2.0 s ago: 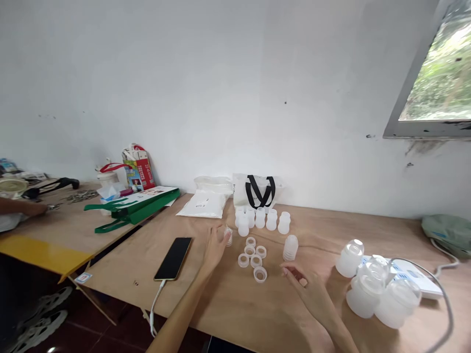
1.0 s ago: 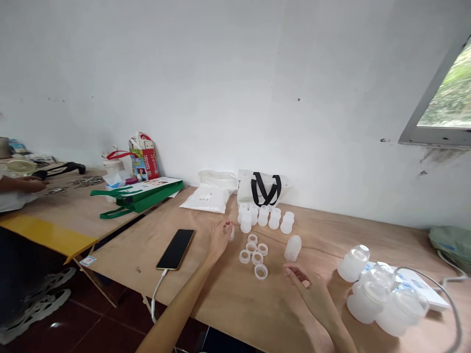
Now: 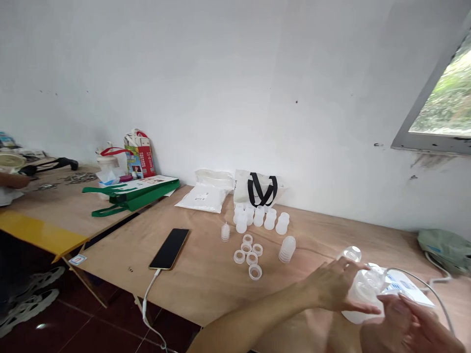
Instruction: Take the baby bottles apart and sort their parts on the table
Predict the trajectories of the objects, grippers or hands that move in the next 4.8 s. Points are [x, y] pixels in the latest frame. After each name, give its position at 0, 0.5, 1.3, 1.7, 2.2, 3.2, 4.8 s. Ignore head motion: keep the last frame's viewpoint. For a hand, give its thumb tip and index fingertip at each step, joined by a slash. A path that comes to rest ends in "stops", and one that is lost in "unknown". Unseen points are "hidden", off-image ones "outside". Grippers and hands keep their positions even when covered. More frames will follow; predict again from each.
frosted baby bottle: [361, 299] [338, 288] [263, 293] [262, 292] [262, 290] [270, 289] [298, 283]
clear bottle cap: [372, 281] [317, 260] [244, 276] [248, 273] [248, 271] [238, 275] [292, 240]
silicone bottle nipple: hidden hidden hidden hidden hidden [257, 267] [284, 261]
white bottle screw ring: hidden hidden hidden hidden hidden [263, 274] [290, 268]
left hand: [383, 326]/[387, 279] [335, 282]/[318, 249] [256, 273]/[253, 273] [257, 273]/[249, 280] [252, 270]/[255, 273] [248, 261]/[245, 268] [286, 263]/[292, 259]
right hand: [389, 302]/[386, 291] [337, 270]/[331, 263] [253, 297]/[254, 284] [254, 297]/[253, 280] [251, 293]/[252, 274] [258, 282]/[258, 277] [285, 277]/[283, 271]

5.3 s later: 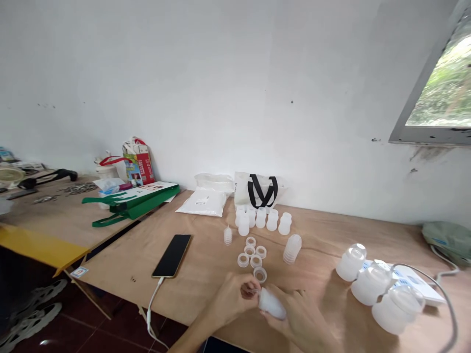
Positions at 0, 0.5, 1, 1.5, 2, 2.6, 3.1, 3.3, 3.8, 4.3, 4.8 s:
frosted baby bottle: [272, 304] [277, 299] [282, 293] stops
silicone bottle nipple: [255, 290] [232, 246] [228, 222] [227, 228] stops
white bottle screw ring: [263, 298] [267, 293] [271, 287] stops
left hand: [259, 301]/[261, 297] [233, 247]/[231, 244] [231, 222]/[230, 221] [230, 229]/[231, 227] [229, 228]/[231, 226] [229, 229]/[231, 227] [228, 230]/[230, 229] [227, 227]/[229, 225] [228, 229]/[230, 227] [227, 230]/[229, 229] [238, 234]/[238, 227]

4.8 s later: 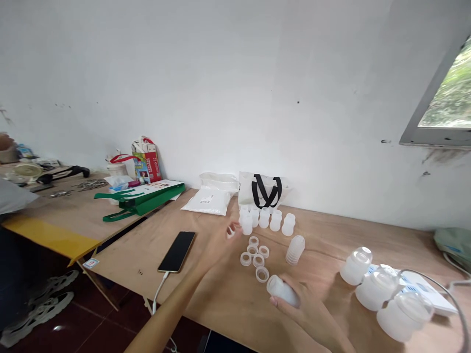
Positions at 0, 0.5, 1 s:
white bottle screw ring: [273, 285] [273, 286] [258, 257]
left hand: [241, 233]/[241, 226] [279, 289]/[280, 284] [265, 259]/[261, 261]
right hand: [272, 296]/[275, 295] [272, 299]/[273, 294] [271, 284]/[275, 279]

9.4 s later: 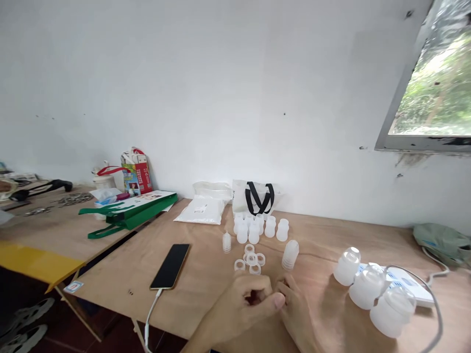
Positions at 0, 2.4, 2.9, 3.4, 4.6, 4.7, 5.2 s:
frosted baby bottle: [346, 269] [346, 269] [346, 269] [346, 269] [327, 269] [313, 275] [277, 311]
clear bottle cap: [352, 256] [352, 256] [352, 256] [352, 256] [334, 264] [323, 269] [266, 277]
left hand: [284, 302]/[252, 313] [280, 339]/outside unknown

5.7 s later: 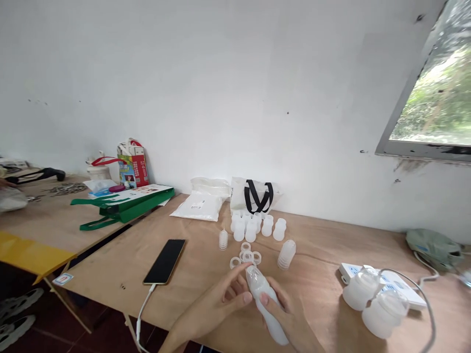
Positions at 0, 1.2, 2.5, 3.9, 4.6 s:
frosted baby bottle: [269, 308] [272, 303] [276, 298] [343, 276] [343, 277]
clear bottle cap: [254, 277] [251, 285] [251, 280] [293, 240] [291, 239]
left hand: [254, 300]/[255, 270] [257, 288]/[261, 280] [256, 281]/[257, 275] [298, 244]/[299, 236] [300, 247]/[289, 228]
right hand: [259, 292]/[252, 288] [260, 311]/[253, 282] [263, 301]/[258, 280] [327, 263]/[327, 257] [329, 266]/[328, 263]

